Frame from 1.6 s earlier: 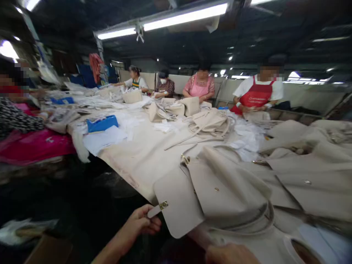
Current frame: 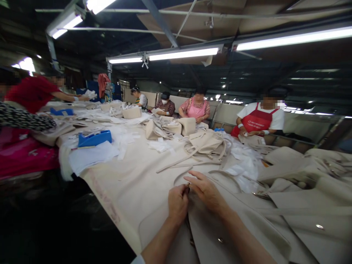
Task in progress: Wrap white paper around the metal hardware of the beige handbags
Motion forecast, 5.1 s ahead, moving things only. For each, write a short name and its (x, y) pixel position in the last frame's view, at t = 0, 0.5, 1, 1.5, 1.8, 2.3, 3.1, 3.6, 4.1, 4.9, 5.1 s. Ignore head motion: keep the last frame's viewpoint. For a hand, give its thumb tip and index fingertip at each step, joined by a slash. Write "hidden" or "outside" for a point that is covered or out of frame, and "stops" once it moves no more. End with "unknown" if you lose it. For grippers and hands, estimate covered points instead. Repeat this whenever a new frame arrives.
beige handbag: (225, 231) (227, 231) (230, 227) (231, 233) (233, 238) (238, 240) (237, 241) (237, 240) (238, 241) (241, 245) (240, 243)
left hand: (188, 189)/(193, 192) (192, 189)/(191, 197) (188, 189)/(191, 194) (136, 228)/(139, 225) (138, 249)/(140, 248) (181, 226)/(185, 226) (187, 224)/(187, 221) (185, 222)/(186, 226) (184, 239)/(186, 247) (183, 232)/(182, 227) (186, 231)/(184, 225)
right hand: (192, 183)/(185, 178) (195, 184)/(192, 187) (206, 231)/(213, 247) unknown

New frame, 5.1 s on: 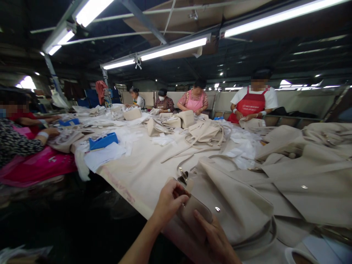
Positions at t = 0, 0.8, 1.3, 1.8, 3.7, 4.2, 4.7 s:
beige handbag: (228, 201) (228, 202) (227, 202) (212, 158) hidden hidden (201, 174)
beige strap tag with metal ring: hidden hidden hidden hidden hidden outside (224, 220)
left hand: (186, 198)/(185, 194) (183, 194)/(185, 199) (175, 218)/(180, 211) (163, 228)/(164, 198) unknown
right hand: (196, 210)/(192, 207) (195, 206)/(189, 203) (201, 208)/(197, 203) (234, 132)/(230, 129) unknown

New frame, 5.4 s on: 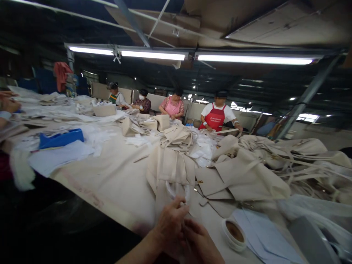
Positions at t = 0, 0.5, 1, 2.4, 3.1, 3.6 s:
beige strap tag with metal ring: (184, 217) (182, 226) (181, 228) (185, 226) (182, 223) (183, 232)
left hand: (184, 214)/(189, 219) (181, 223)/(176, 216) (177, 232)/(176, 223) (186, 230)/(184, 230) (191, 231)/(187, 226) (186, 223)/(177, 221)
right hand: (180, 223)/(178, 225) (181, 227)/(182, 218) (181, 225)/(184, 214) (185, 230)/(190, 223) (187, 232)/(192, 215) (182, 236)/(191, 232)

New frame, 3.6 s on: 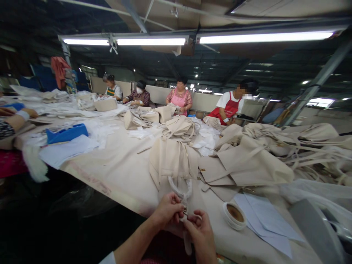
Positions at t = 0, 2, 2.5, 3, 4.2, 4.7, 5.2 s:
beige strap tag with metal ring: (184, 213) (181, 225) (181, 220) (181, 220) (180, 230) (179, 210) (180, 226)
white wrapping paper sheet: (274, 218) (274, 218) (274, 218) (265, 208) (218, 224) (188, 243) (197, 255)
left hand: (187, 205)/(179, 204) (185, 209)/(186, 206) (189, 208)/(186, 196) (188, 208)/(185, 207) (183, 219)/(185, 218) (186, 223)/(186, 222) (182, 224)/(178, 213)
right hand: (184, 216)/(192, 212) (176, 234)/(181, 236) (228, 214)/(227, 210) (270, 217)/(264, 218) (224, 246)/(220, 241) (207, 227)/(200, 221) (202, 248)/(197, 242)

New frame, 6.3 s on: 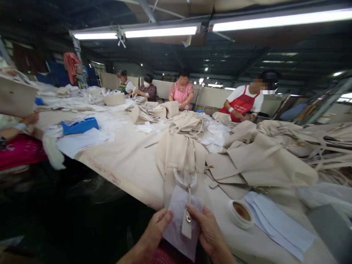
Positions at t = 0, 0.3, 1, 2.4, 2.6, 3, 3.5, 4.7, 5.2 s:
beige strap tag with metal ring: (188, 220) (186, 221) (189, 200) (197, 214) (198, 216) (198, 216) (199, 215) (204, 213) (200, 211)
white wrapping paper sheet: (182, 222) (183, 220) (191, 220) (200, 218) (200, 220) (201, 221) (204, 217) (211, 221) (205, 217)
left hand: (175, 210)/(177, 217) (187, 224)/(182, 212) (191, 240)/(188, 218) (199, 212)/(199, 216) (200, 212)/(199, 219) (201, 212)/(200, 221) (207, 209)/(203, 217) (205, 209)/(203, 206) (200, 204)/(200, 207)
right hand: (187, 204)/(186, 203) (187, 204)/(185, 202) (189, 202)/(193, 196) (197, 214)/(198, 223) (201, 214)/(203, 217) (202, 219)/(198, 219) (203, 226)/(202, 209) unknown

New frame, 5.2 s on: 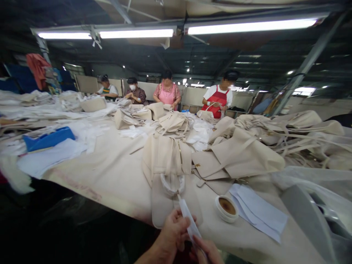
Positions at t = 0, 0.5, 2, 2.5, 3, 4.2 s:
beige strap tag with metal ring: (187, 216) (178, 217) hidden hidden (175, 207) (170, 215)
white wrapping paper sheet: (190, 224) (178, 230) hidden hidden (175, 211) (167, 227)
left hand: (186, 209)/(187, 211) (181, 207)/(178, 212) unknown

